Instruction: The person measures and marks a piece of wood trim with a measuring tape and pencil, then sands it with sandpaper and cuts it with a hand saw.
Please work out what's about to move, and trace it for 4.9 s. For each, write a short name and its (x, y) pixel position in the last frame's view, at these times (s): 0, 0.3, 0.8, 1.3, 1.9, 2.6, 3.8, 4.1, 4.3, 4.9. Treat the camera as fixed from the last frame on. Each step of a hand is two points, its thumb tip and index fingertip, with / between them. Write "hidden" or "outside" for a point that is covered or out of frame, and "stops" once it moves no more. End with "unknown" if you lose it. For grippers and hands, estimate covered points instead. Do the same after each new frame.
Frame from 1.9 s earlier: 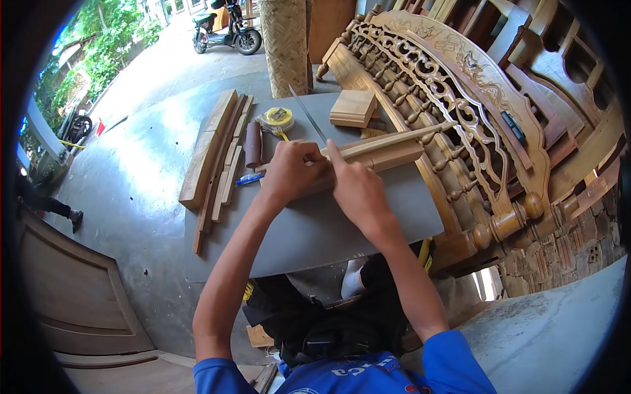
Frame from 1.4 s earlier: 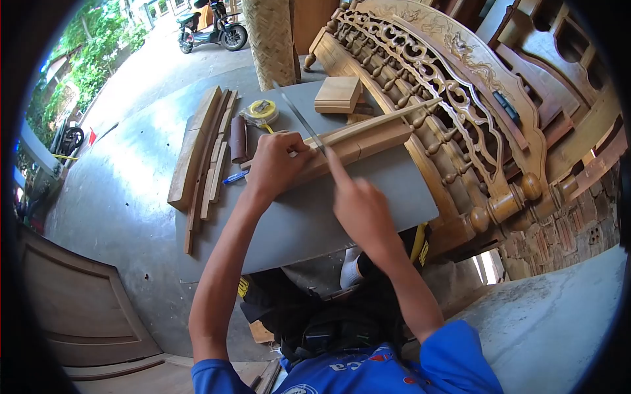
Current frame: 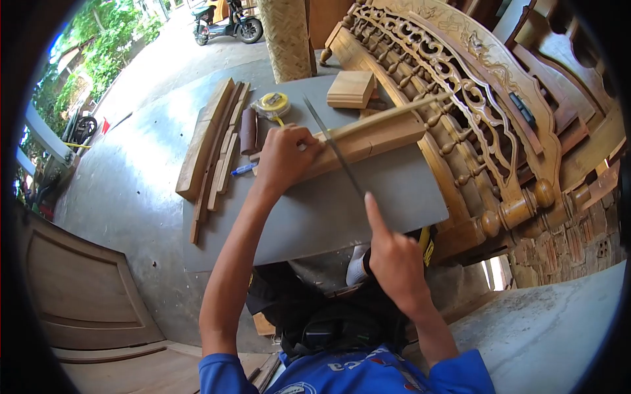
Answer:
hacksaw blade: (341, 160) (326, 135) (332, 147) (352, 169) (479, 131) (361, 138) (326, 129) (324, 130) (337, 152) (329, 140)
thin light wood strip: (357, 125) (360, 124) (355, 122) (352, 124) (358, 121) (358, 121) (372, 131) (368, 132) (365, 133) (361, 133)
right hand: (374, 232)/(367, 189) (351, 186)/(344, 145) (368, 212)/(359, 168) (390, 245)/(383, 198) (471, 238)/(475, 199) (376, 208)/(361, 190) (354, 202)/(350, 153) (355, 209)/(349, 159) (368, 235)/(362, 184) (359, 215)/(353, 161)

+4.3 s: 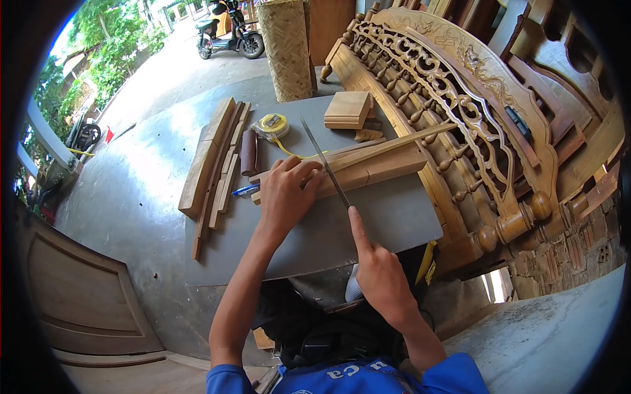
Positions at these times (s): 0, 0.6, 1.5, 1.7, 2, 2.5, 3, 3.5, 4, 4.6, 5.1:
hacksaw blade: (332, 175) (325, 164) (314, 148) (335, 182) (322, 161) (335, 186) (337, 189) (372, 196) (330, 127) (321, 135) (335, 176)
thin light wood strip: (360, 156) (356, 156) (354, 156) (349, 159) (351, 158) (348, 159) (348, 160) (349, 158) (363, 148) (360, 146) (354, 147)
right hand: (362, 255)/(356, 207) (354, 235)/(347, 184) (341, 208)/(330, 159) (373, 261)/(365, 213) (351, 221)/(342, 171) (376, 267)/(366, 214) (380, 275)/(370, 226) (423, 287)/(416, 238) (341, 171)/(344, 130) (333, 180)/(336, 142) (366, 258)/(361, 209)

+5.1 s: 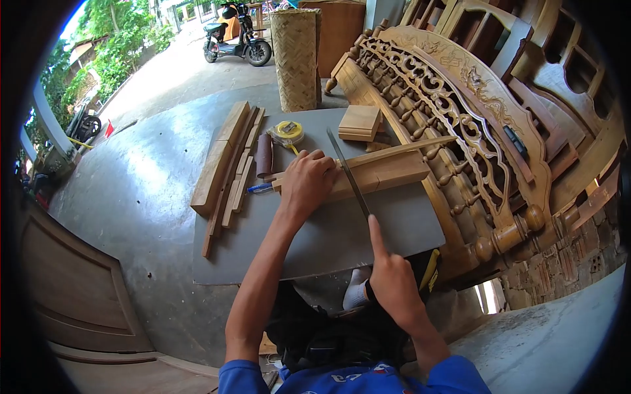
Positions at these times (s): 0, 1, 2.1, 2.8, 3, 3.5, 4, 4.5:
hacksaw blade: (353, 183) (328, 142) (352, 181) (356, 162) (346, 157) (338, 152) stops
thin light wood strip: (370, 158) (352, 158) (364, 154) (378, 159) (379, 157) (372, 159) stops
right hand: (378, 260)/(376, 214) (358, 195)/(343, 153) (379, 257)/(371, 214) (376, 228)/(377, 182) (365, 217)/(366, 172) (359, 213)/(358, 168) (356, 206)/(353, 162) (357, 210)/(354, 165)

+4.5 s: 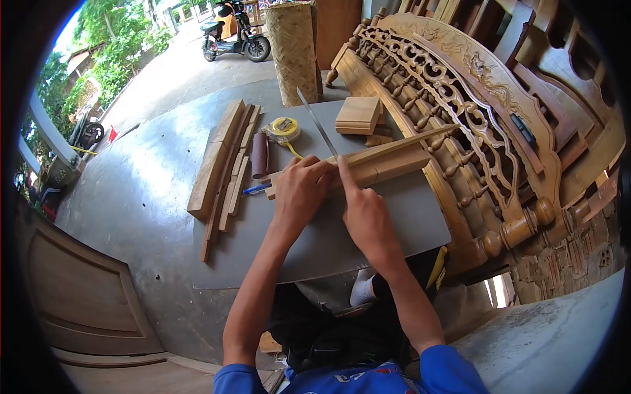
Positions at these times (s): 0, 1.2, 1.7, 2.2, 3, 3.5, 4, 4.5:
hacksaw blade: (330, 146) (335, 155) (330, 148) (330, 149) (365, 179) (339, 164) (334, 156) (344, 171)
right hand: (356, 209)/(350, 162) (362, 220)/(356, 172) (358, 200)/(351, 158) (357, 200)/(349, 157) (386, 252)/(388, 214) (369, 230)/(363, 184) (364, 212)/(356, 169) (378, 240)/(368, 192)

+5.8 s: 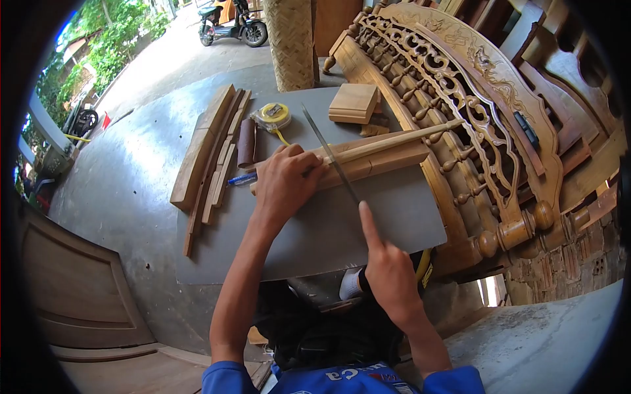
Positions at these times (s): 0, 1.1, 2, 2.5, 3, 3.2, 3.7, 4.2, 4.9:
hacksaw blade: (339, 170) (337, 162) (354, 181) (339, 167) (315, 137) (354, 192) (323, 148) (343, 180) (429, 162)
thin light wood strip: (359, 152) (364, 147) (356, 152) (353, 152) (346, 154) (341, 155) (345, 154) (346, 155) (357, 149)
right hand: (374, 251)/(366, 203) (369, 234)/(361, 185) (397, 252)/(381, 206) (381, 232)/(365, 184) (344, 177)/(328, 136) (389, 260)/(377, 215) (352, 185)/(331, 140) (374, 245)/(366, 208) (434, 261)/(447, 216)

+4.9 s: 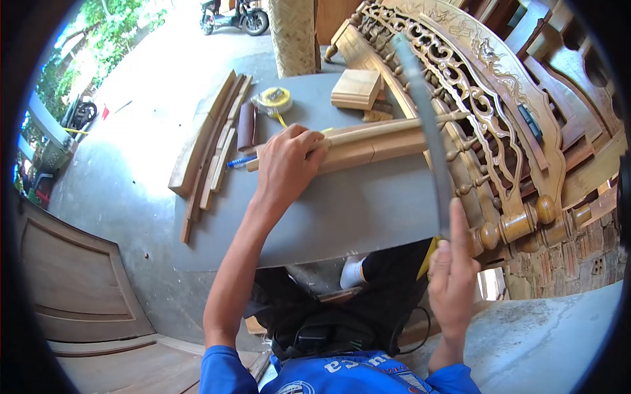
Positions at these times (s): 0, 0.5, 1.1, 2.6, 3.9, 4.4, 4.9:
hacksaw blade: (435, 148) (383, 166) (360, 182) (346, 160) (313, 102) (313, 96) (335, 150)
thin light wood strip: (360, 134) (374, 130) (371, 128) (371, 136) (363, 123) (365, 113) (361, 115)
left hand: (322, 146)/(317, 136) (321, 149)/(317, 139) (319, 151)/(313, 137) (319, 156)/(318, 142) (312, 143)/(310, 134) (311, 132)/(307, 127) (317, 132)/(309, 130)
right hand: (439, 249)/(452, 203) (405, 245)/(420, 207) (385, 264)/(391, 218) (363, 245)/(370, 192) (318, 135)/(323, 105) (319, 128)/(325, 98) (355, 226)/(357, 174)

